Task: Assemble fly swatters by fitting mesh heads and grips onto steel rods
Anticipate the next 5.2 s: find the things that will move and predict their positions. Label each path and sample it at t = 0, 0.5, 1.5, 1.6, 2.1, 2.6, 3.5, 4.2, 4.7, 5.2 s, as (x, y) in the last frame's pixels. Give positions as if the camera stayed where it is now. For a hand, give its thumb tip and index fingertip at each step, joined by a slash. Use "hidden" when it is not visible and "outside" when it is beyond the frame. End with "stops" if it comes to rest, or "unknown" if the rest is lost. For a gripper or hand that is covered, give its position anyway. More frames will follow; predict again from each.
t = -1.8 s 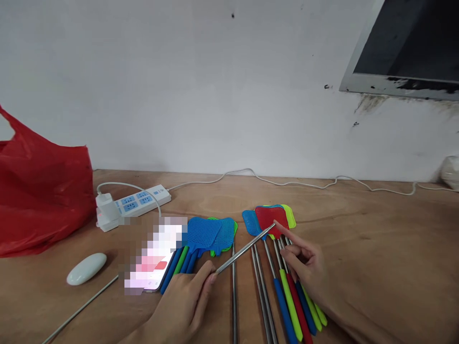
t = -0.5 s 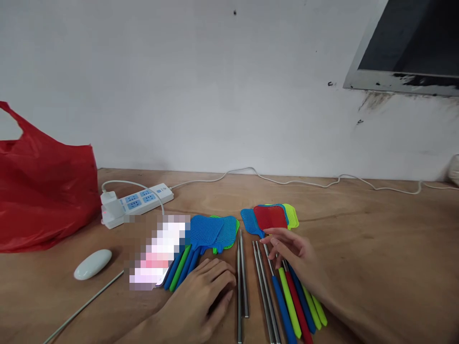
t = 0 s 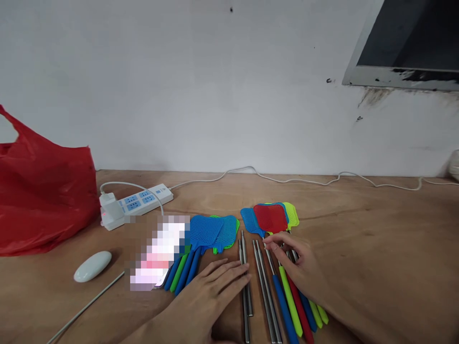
steel rod: (263, 291) (264, 292) (257, 285) (256, 280) (260, 280) stops
steel rod: (269, 291) (268, 290) (261, 284) (261, 280) (265, 279) stops
steel rod: (271, 262) (271, 262) (271, 262) (271, 262) (271, 262) (270, 256) (282, 258) (270, 259) (264, 254) (293, 257)
blue mesh swatter head: (249, 219) (249, 219) (249, 219) (249, 219) (249, 219) (250, 217) (271, 196) (305, 209) (319, 208) (303, 196)
blue grip: (285, 310) (285, 310) (285, 310) (285, 310) (285, 310) (287, 313) (292, 305) (248, 287) (240, 277) (219, 278)
left hand: outside/(257, 280) (244, 333)/(254, 280) (236, 310)/(253, 272) (235, 311)/(253, 273) (235, 310)/(252, 277) (234, 309)/(253, 276) (234, 303)/(249, 288) (248, 308)/(232, 309) (230, 279)/(223, 310) (219, 278)/(211, 294)
right hand: (272, 243)/(264, 246) (264, 293)/(261, 266) (270, 336)/(250, 278) (270, 332)/(251, 277) (268, 260)/(264, 256) (273, 260)/(267, 253) (275, 230)/(270, 239) (274, 241)/(268, 245) (283, 234)/(281, 237) (289, 221)/(290, 233)

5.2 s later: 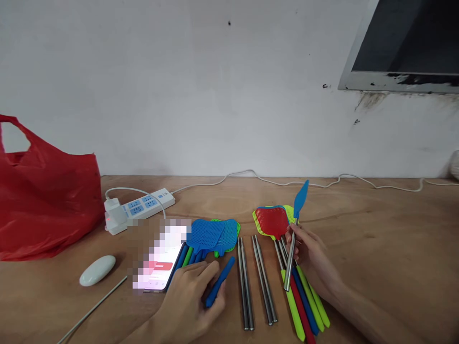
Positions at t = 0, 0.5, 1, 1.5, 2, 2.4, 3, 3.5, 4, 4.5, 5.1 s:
steel rod: (290, 259) (284, 268) (284, 272) (310, 288) (311, 302) (310, 306) (315, 311) (314, 311) (310, 297) (311, 291) (313, 287)
blue mesh swatter head: (301, 199) (293, 200) (287, 201) (259, 214) (239, 242) (234, 247) (232, 248) (230, 248) (215, 236) (236, 263) (221, 236)
blue grip: (220, 281) (210, 287) (208, 283) (206, 281) (204, 289) stops
left hand: (221, 281)/(213, 297) (213, 282)/(219, 281) (213, 271)/(211, 278) (219, 270)/(220, 272) (212, 253)/(212, 233) (219, 257)/(217, 241) (215, 251)/(211, 236) (214, 250)/(207, 240) (202, 237)/(196, 229) (218, 249)/(214, 251) (215, 247)/(218, 237)
right hand: (289, 224)/(290, 236) (281, 232)/(282, 246) (278, 233)/(278, 245) (276, 235)/(274, 252) (267, 262)/(272, 281) (264, 269)/(281, 295) (258, 269)/(286, 290) (258, 271)/(285, 294) (267, 258)/(287, 283) (269, 253)/(258, 261) (277, 240)/(267, 239)

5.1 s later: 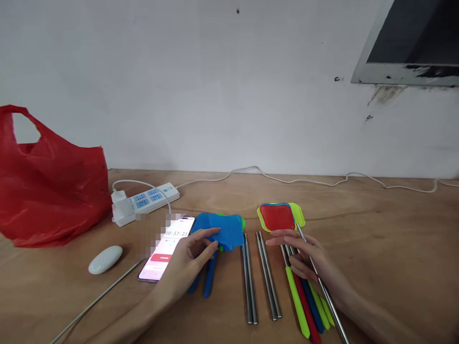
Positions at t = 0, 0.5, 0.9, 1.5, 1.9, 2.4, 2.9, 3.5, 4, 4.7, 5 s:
steel rod: (321, 284) (311, 279) (268, 257) (255, 260) (261, 262) (253, 261) (250, 267) (240, 275) (247, 286) (241, 287) (240, 276)
left hand: (219, 241)/(222, 231) (215, 241)/(215, 233) (236, 269)/(233, 280) (235, 274)/(223, 291) (237, 276)/(227, 301) (229, 271)/(220, 291) (236, 272)/(227, 291) (226, 281)/(220, 298) (233, 291)/(222, 314) (213, 288)/(214, 295) (210, 286)/(210, 293)
right hand: (283, 236)/(272, 235) (298, 224)/(290, 247) (281, 236)/(277, 249) (274, 248)/(274, 249) (281, 246)/(280, 248) (274, 253)/(270, 253) (272, 257)/(277, 274) (265, 273)/(263, 280) (264, 275)/(272, 291) (280, 276)/(286, 289) (294, 260)/(294, 272)

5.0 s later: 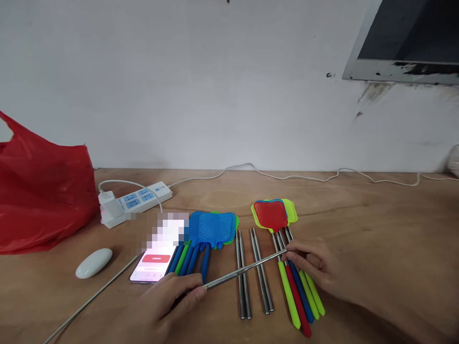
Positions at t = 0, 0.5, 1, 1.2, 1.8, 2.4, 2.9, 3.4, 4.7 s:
steel rod: (233, 274) (232, 270) (241, 266) (237, 254) (243, 277) (276, 290) (278, 292) (271, 273) (265, 272)
left hand: (202, 285)/(203, 292) (209, 277)/(201, 295) (229, 274)/(224, 292) (229, 263)/(222, 283) (235, 250)/(225, 273) (234, 266)/(228, 282) (232, 265)/(229, 278) (233, 269)/(232, 278) (239, 285)/(253, 269)
right hand: (286, 256)/(286, 267) (284, 255)/(291, 271) (264, 250)/(269, 266) (268, 229)/(266, 243) (272, 227)/(269, 243) (263, 255)/(266, 260) (277, 280)/(284, 281) (267, 250)/(276, 260) (271, 251)/(274, 259)

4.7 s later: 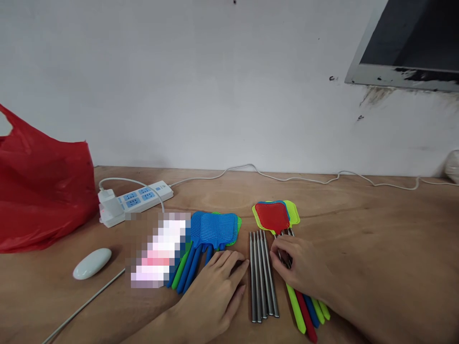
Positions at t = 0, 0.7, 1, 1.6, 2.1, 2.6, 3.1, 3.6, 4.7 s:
steel rod: (257, 277) (264, 281) stops
steel rod: (252, 277) (260, 281) stops
steel rod: (260, 275) (268, 279) stops
steel rod: (265, 273) (273, 277) stops
steel rod: (270, 274) (282, 280) stops
red mesh swatter head: (273, 216) (273, 217) (269, 217) (279, 198) (250, 219) (239, 238) (235, 237) (217, 217) (241, 241)
red grip: (306, 313) (303, 305) (303, 305) (314, 296) (351, 308) (353, 310) (356, 312) (359, 315) (338, 310)
steel rod: (285, 258) (285, 249) (283, 252) (295, 244) (300, 261) (293, 267) (287, 267) (297, 263) (301, 252)
left hand: (242, 287)/(257, 271) (242, 292)/(262, 278) (241, 294)/(263, 279) (243, 291)/(259, 279) (232, 253)/(239, 246) (235, 239)/(234, 230) (228, 232)/(223, 219) (208, 219)/(205, 213) (239, 245)/(237, 236)
right hand: (275, 253)/(278, 262) (285, 245)/(289, 248) (282, 244)/(284, 247) (284, 225)/(283, 233) (278, 238)/(286, 258) (271, 259)/(290, 275) (268, 257)/(279, 271) (274, 241)/(285, 269) (275, 243)/(263, 238)

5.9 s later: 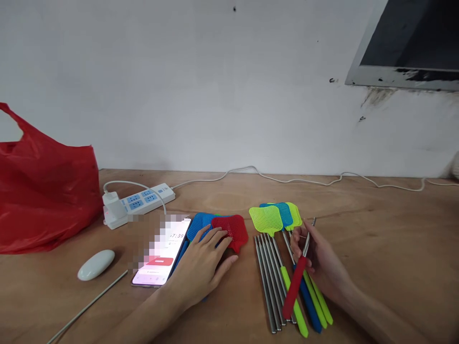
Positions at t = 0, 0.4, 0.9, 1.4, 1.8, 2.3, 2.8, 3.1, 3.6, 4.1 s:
red grip: (295, 288) (256, 254) (247, 266) (245, 269) (250, 274) (241, 275) (225, 266) (217, 261) (205, 254) (205, 254)
steel rod: (308, 240) (292, 243) (281, 248) (277, 251) (280, 251) (292, 244) (289, 253) (289, 255) (265, 266) (258, 266)
left hand: (235, 256)/(236, 242) (239, 260)/(242, 250) (243, 272)/(238, 283) (245, 277)/(237, 285) (249, 281)/(238, 301) (242, 281)/(245, 280) (206, 258)/(209, 248) (218, 256)/(216, 250) (241, 273)/(236, 283) (241, 277)/(232, 294)
right hand: (298, 220)/(296, 242) (287, 229)/(282, 243) (276, 247)/(268, 251) (275, 250)/(274, 252) (278, 249)/(276, 252) (298, 223)/(299, 231) (290, 227)/(292, 237) (287, 226)/(290, 238) (284, 234)/(277, 242) (271, 259)/(270, 260)

